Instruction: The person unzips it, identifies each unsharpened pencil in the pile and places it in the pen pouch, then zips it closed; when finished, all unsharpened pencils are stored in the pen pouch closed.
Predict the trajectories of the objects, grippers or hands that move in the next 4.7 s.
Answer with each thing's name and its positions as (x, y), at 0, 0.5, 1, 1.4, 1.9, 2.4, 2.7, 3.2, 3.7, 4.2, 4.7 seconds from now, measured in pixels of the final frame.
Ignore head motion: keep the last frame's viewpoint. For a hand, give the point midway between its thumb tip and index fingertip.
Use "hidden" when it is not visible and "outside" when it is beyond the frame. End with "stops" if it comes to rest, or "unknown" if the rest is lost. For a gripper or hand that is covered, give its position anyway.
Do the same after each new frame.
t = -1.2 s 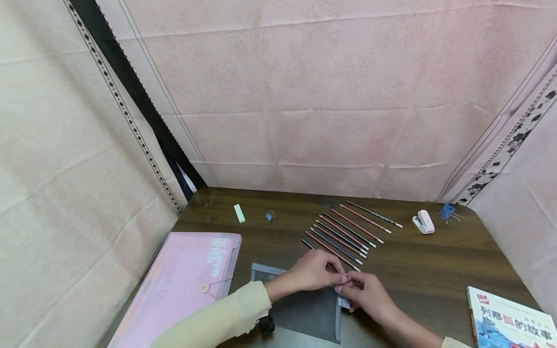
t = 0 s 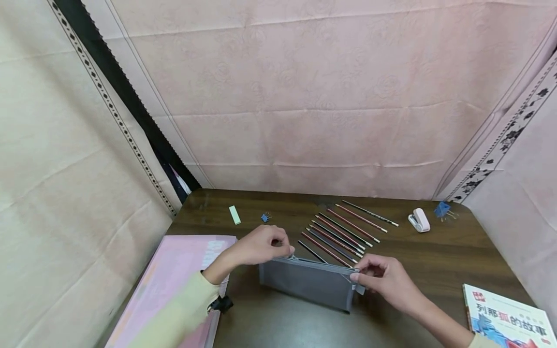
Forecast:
gray mesh pen pouch: (306, 283) (314, 274) (313, 273) (310, 272) (308, 272) (305, 271) (305, 270) (305, 275) (312, 280) (305, 293) (303, 292)
left hand: (288, 254) (255, 242) (254, 244) (249, 236) (275, 263) (293, 270) (294, 272) (288, 275) (296, 270) stops
right hand: (352, 276) (362, 271) (356, 273) (353, 277) (347, 278) (340, 280) (341, 272) (360, 220) (360, 210) stops

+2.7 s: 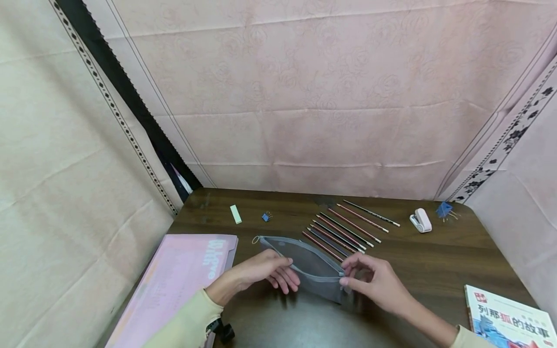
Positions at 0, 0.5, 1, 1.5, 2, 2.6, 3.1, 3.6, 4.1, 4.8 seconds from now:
gray mesh pen pouch: (305, 270) (305, 275) (312, 279) (305, 293) (303, 292) (302, 291) (302, 291) (303, 290) (305, 288) (307, 288)
dark patterned pencil: (372, 213) (372, 213) (372, 213) (368, 210) (370, 211) (370, 211) (365, 207) (348, 211) (325, 232) (304, 256)
right hand: (342, 272) (361, 220) (361, 210) (363, 206) (362, 208) (364, 209) (359, 207) (343, 210) (320, 225) (300, 255)

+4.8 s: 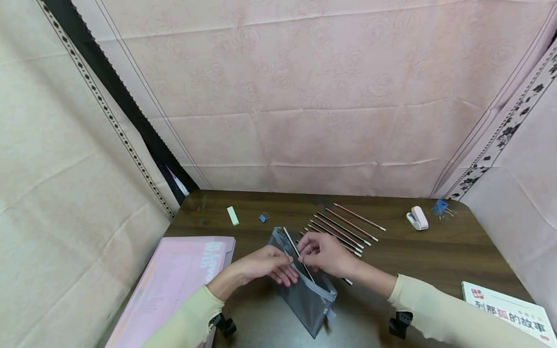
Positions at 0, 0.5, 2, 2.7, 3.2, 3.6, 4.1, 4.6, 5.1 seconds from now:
pink pencil: (352, 224) (352, 224) (351, 225) (351, 225) (348, 216) (339, 208) (313, 221) (303, 248) (303, 265)
right hand: (297, 255) (302, 251) (347, 222) (347, 223) (345, 215) (334, 205) (312, 215) (300, 244) (300, 260)

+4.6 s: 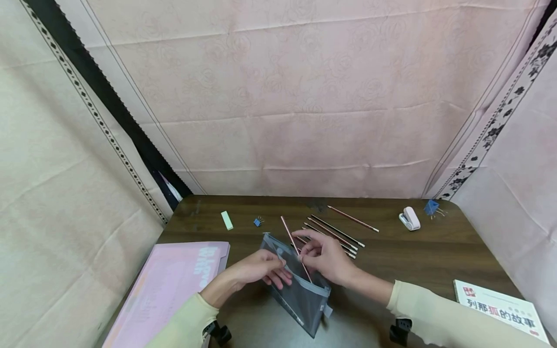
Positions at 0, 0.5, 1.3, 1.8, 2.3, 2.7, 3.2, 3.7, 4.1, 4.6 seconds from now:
pink pencil: (297, 250) (297, 268) hidden hidden hidden hidden hidden hidden hidden hidden
dark pencil: (338, 231) (338, 231) (338, 231) (338, 231) (338, 231) (337, 231) (337, 229) (339, 230) (338, 229) (332, 218)
right hand: (294, 247) (294, 263) (302, 237) (326, 215) (331, 220) (331, 223) (331, 224) (329, 224) (328, 225) (323, 212)

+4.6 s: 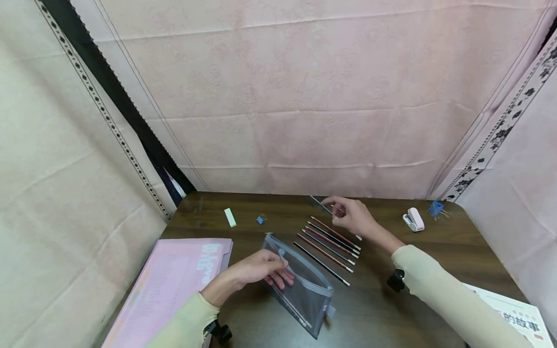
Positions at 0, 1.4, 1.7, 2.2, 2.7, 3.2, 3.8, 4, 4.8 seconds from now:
dark pencil: (336, 217) (296, 255) (297, 262) hidden hidden hidden hidden hidden hidden
right hand: (327, 211) (292, 249) (291, 257) (296, 244) (311, 235) (318, 244) (315, 249) stops

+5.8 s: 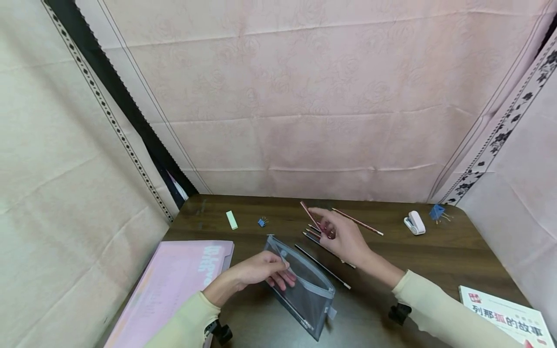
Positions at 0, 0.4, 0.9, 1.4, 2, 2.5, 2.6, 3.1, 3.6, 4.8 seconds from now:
red pencil: (324, 232) (315, 225) (304, 247) (297, 262) (296, 272) (291, 301) stops
right hand: (315, 223) (313, 216) (299, 235) (292, 256) (291, 257) (303, 235) (306, 232) (312, 243) (311, 258) (309, 260)

